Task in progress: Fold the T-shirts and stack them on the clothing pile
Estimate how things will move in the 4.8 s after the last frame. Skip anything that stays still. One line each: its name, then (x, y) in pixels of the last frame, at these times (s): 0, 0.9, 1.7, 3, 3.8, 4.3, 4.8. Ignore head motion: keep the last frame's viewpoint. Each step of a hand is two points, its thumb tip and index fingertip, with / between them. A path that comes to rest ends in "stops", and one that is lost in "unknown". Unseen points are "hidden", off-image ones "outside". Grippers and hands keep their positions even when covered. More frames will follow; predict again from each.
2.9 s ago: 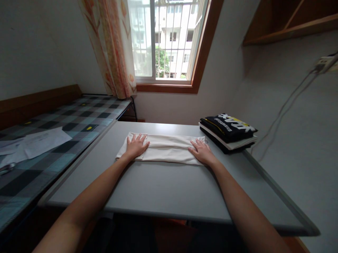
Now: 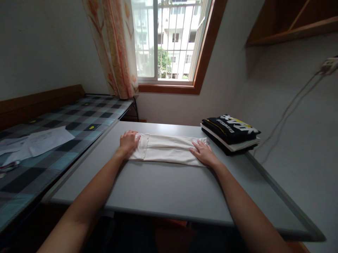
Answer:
left hand: (140, 137)/(138, 134) (134, 139)/(130, 139) (131, 136)/(128, 135) (145, 144)/(143, 142) (147, 143)/(147, 144) (154, 146)/(152, 138) (155, 146)/(153, 139)

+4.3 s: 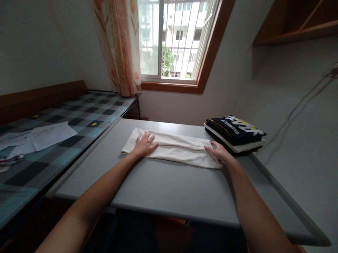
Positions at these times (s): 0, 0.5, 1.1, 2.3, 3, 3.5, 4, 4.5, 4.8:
white T-shirt: (172, 148) (167, 146) (162, 145) (161, 146) (157, 145) (160, 145) (156, 145) (158, 144) (161, 145)
left hand: (157, 144)/(155, 136) (158, 145)/(155, 137) (158, 142)/(160, 141) (161, 145)/(163, 142) (157, 144)/(160, 139) (157, 145)/(160, 141) (152, 142)/(151, 140) (156, 140)/(154, 143) (158, 144)/(158, 138)

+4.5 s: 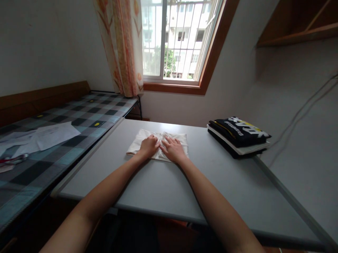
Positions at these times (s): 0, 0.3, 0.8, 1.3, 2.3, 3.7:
white T-shirt: (161, 145) (164, 147) (164, 147) (165, 146) (162, 147) (154, 155)
left hand: (159, 142)/(157, 144) (160, 145)/(161, 139) (162, 145)/(161, 138) (161, 144)/(162, 137) (153, 133)/(152, 142) (150, 141)/(146, 145)
right hand: (160, 147)/(161, 142) (177, 138)/(178, 134) (182, 140)/(187, 144) (181, 140)/(184, 142) (174, 135)/(173, 132) (166, 142)/(166, 139)

